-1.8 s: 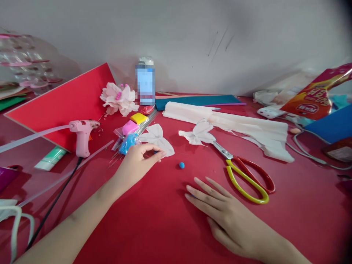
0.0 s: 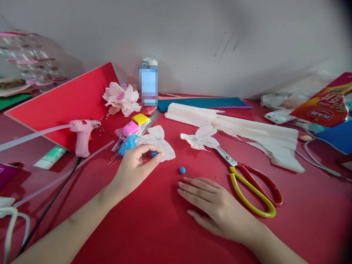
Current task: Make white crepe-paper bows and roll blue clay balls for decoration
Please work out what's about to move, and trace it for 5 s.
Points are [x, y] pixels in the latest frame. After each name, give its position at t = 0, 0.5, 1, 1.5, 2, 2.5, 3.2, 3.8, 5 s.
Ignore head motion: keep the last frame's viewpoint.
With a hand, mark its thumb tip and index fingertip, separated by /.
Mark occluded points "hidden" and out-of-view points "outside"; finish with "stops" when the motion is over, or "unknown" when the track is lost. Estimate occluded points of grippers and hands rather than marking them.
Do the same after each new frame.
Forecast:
blue clay ball: [188, 190] [184, 197] [183, 197] [184, 195] [183, 191] [189, 189] [192, 189] [191, 187] [193, 189]
blue clay ball: [155, 154] [154, 154] [153, 152] [147, 147] [143, 138] [147, 142] [174, 186] [168, 176] [168, 170]
left hand: [163, 155]/[161, 156] [163, 154]/[161, 155] [161, 153]/[160, 155] [156, 148]/[155, 149] [149, 138]/[149, 135] [153, 143]/[153, 142] [194, 192]/[191, 193] [182, 178]/[183, 182] [177, 173]/[168, 176]
right hand: [194, 206]/[180, 190] [197, 212]/[181, 197] [196, 213]/[178, 198] [193, 209]/[178, 194] [196, 203]/[183, 187] [196, 198]/[186, 187] [196, 195]/[191, 185] [195, 193]/[190, 187] [198, 193]/[190, 185]

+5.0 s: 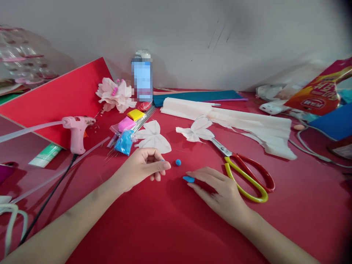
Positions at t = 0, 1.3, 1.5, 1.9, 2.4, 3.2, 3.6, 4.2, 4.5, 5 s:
blue clay ball: [189, 179] [194, 190] [195, 192] [195, 185] [196, 178] [187, 169] [187, 171] [187, 165] [187, 161] [187, 161]
blue clay ball: [163, 161] [161, 151] [158, 149] [157, 148] [155, 149] [156, 150] [156, 150] [158, 149] [162, 153] hidden
left hand: [172, 163]/[164, 167] [168, 153]/[169, 153] [166, 150]/[167, 151] [165, 148]/[168, 151] [162, 150]/[164, 148] [162, 150]/[164, 149] [162, 151]/[165, 150] [164, 149]/[165, 147] [163, 147]/[167, 148] [184, 182]/[183, 160]
right hand: [193, 182]/[185, 175] [198, 215]/[184, 185] [199, 211]/[185, 185] [197, 216]/[181, 188] [196, 185]/[192, 171] [190, 172]/[184, 163] [188, 174]/[186, 168] [191, 168]/[186, 161] [192, 165]/[185, 156] [185, 189]/[176, 179]

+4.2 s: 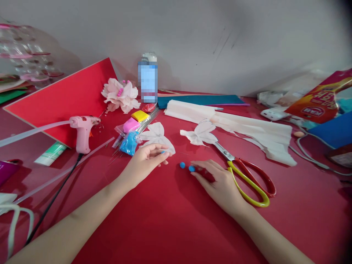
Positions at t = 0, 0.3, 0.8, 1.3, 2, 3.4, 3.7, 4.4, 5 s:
blue clay ball: [191, 169] [191, 164] [191, 164] [191, 164] hidden hidden hidden [216, 181] [193, 166]
blue clay ball: [163, 152] [167, 156] hidden hidden [185, 190] [187, 187] [187, 193] [173, 165] [174, 164]
left hand: [170, 152]/[170, 150] [169, 150]/[172, 151] [190, 186]/[188, 163] [165, 153]/[165, 145] [168, 157]/[171, 151] [173, 165]/[176, 159] [190, 197]/[192, 193] [175, 167]/[180, 163] [171, 168]/[177, 153]
right hand: [196, 171]/[191, 165] [196, 168]/[190, 159] [190, 192]/[183, 183] [205, 199]/[186, 186] [195, 207]/[182, 190] [201, 194]/[187, 183] [217, 178]/[208, 169] [211, 180]/[217, 178] [195, 169]/[188, 163]

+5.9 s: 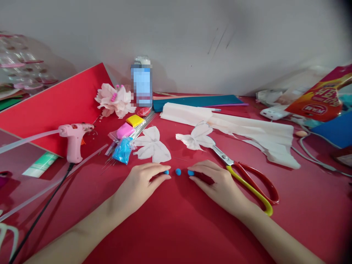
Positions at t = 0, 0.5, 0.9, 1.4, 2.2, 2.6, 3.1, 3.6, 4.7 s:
blue clay ball: [190, 173] [191, 173] [192, 173] [189, 171] [184, 171] [184, 173] [184, 173] [184, 173] [183, 178]
blue clay ball: [167, 172] [166, 170] [165, 169] [168, 170] [173, 173] [174, 173] [173, 173] [175, 173] [173, 177]
left hand: [167, 175]/[171, 168] [167, 169]/[170, 166] [168, 169]/[169, 162] [169, 173]/[171, 165] [172, 174]/[177, 169] [172, 175]/[174, 169] [170, 176]/[173, 166] [172, 174]/[175, 170] [173, 179]/[176, 173]
right hand: [194, 176]/[187, 171] [195, 175]/[188, 171] [196, 176]/[188, 171] [193, 174]/[186, 169] [188, 174]/[184, 170] [187, 175]/[181, 168] [187, 176]/[182, 171] [188, 176]/[181, 169] [187, 181]/[181, 173]

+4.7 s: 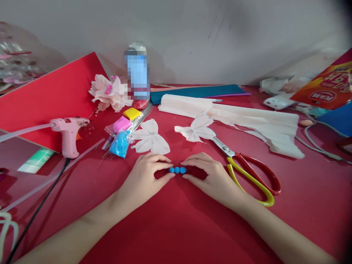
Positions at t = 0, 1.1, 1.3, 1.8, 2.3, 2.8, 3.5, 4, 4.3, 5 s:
blue clay ball: [177, 170] [176, 170] [176, 170] [177, 169] [177, 169] [169, 111] [168, 122] stops
blue clay ball: [183, 170] hidden hidden [182, 168] [182, 168] [174, 110] [172, 122] stops
blue clay ball: [172, 170] [172, 171] [171, 170] [172, 170] [171, 169] [165, 111] [164, 122] stops
left hand: [172, 172]/[175, 165] [168, 173]/[176, 163] [168, 173]/[176, 162] [169, 172]/[175, 159] [157, 153]/[160, 142] [166, 163]/[169, 148] [155, 155]/[158, 145] [152, 168]/[157, 154] [151, 171]/[157, 157] [152, 174]/[158, 160]
right hand: [186, 173]/[180, 165] [187, 179]/[174, 168] [186, 181]/[173, 167] [191, 173]/[180, 157] [183, 173]/[174, 168] [172, 113]/[170, 112] [179, 151]/[174, 142] [159, 149]/[161, 147] [167, 149]/[167, 140] [163, 148]/[165, 147]

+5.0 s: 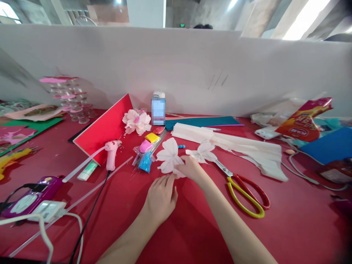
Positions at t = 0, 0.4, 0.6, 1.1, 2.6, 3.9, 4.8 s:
white crepe-paper butterfly bow: [171, 157] [179, 167] [182, 171] [184, 179] stops
left hand: [172, 187]/[177, 176] [166, 155]/[160, 148] [169, 161]/[166, 155] [175, 168]/[177, 175] [176, 176]/[179, 172] [176, 169]/[177, 175] [181, 177]/[179, 173]
right hand: [178, 167]/[180, 166] [188, 166]/[186, 168] [193, 167]/[189, 167] [196, 167]/[192, 172] [191, 174]/[188, 177] [194, 170]/[189, 174] [189, 175]/[183, 179]

